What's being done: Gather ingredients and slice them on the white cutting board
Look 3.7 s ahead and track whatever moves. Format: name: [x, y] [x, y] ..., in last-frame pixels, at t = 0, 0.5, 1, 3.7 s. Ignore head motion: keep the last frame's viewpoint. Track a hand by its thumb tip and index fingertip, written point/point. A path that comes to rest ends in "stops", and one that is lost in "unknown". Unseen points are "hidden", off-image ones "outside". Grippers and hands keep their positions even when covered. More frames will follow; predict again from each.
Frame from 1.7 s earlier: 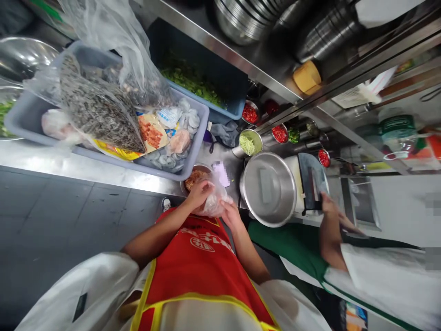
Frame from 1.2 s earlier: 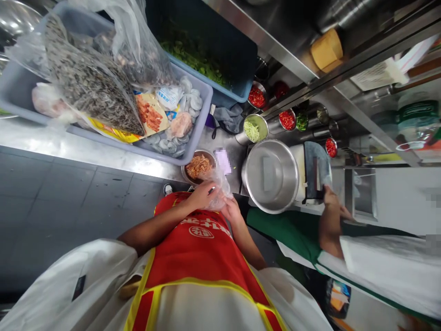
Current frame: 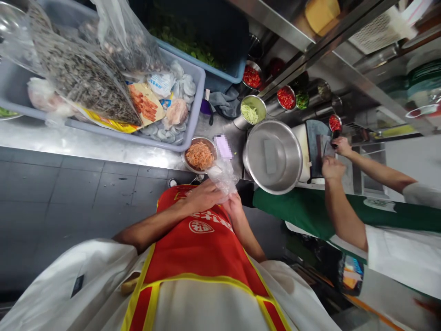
clear plastic bag of meat: [223, 178] [221, 172] [224, 177] [152, 102]
left hand: [221, 196]/[227, 199] [215, 189]/[219, 192] [213, 186]/[211, 181] [190, 164]/[186, 171]
right hand: [229, 191]/[228, 185] [225, 190]/[224, 185] [239, 196]/[234, 191] [291, 20]/[285, 11]

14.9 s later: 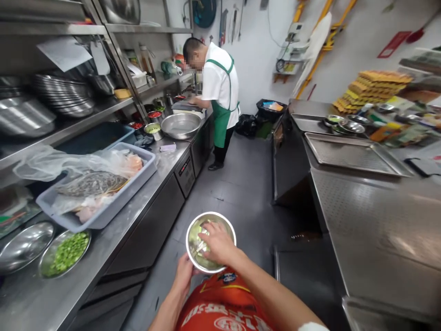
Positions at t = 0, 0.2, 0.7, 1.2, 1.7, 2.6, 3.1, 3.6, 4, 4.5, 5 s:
shallow steel bowl: [211, 242] [208, 220] [202, 177] [185, 158] [180, 151] [180, 150] [179, 149] [181, 150] [180, 151] stops
handful of pale green vegetable strips: [203, 241] [202, 217] [197, 170] [182, 144] [179, 151] [173, 149] [174, 141] [175, 148] [173, 148] [171, 146] [172, 149]
left hand: [201, 257]/[200, 255] [201, 230]/[199, 230] [197, 186]/[196, 185] [180, 163]/[180, 163] [173, 156]/[174, 156] unknown
right hand: [202, 256]/[198, 237] [201, 228]/[196, 216] [199, 172]/[196, 174] [190, 145]/[185, 144] [183, 136]/[181, 137] [175, 149]/[175, 149] [178, 138]/[176, 139] [176, 148]/[174, 144] [173, 147]/[171, 148] [175, 142]/[173, 144] [170, 147]/[170, 151]

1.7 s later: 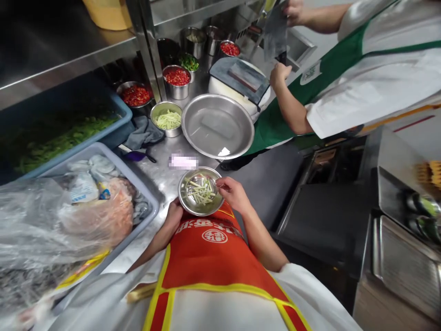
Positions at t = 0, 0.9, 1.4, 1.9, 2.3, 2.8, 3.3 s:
handful of pale green vegetable strips: [201, 190] [192, 188] [200, 185] [196, 191] [192, 197] [190, 194] [190, 198]
right hand: [219, 188]/[215, 186] [196, 193]/[194, 186] [209, 183]/[204, 181] [198, 196]/[196, 179] [194, 195]/[189, 193] [200, 190]/[195, 189] [188, 194]/[185, 195]

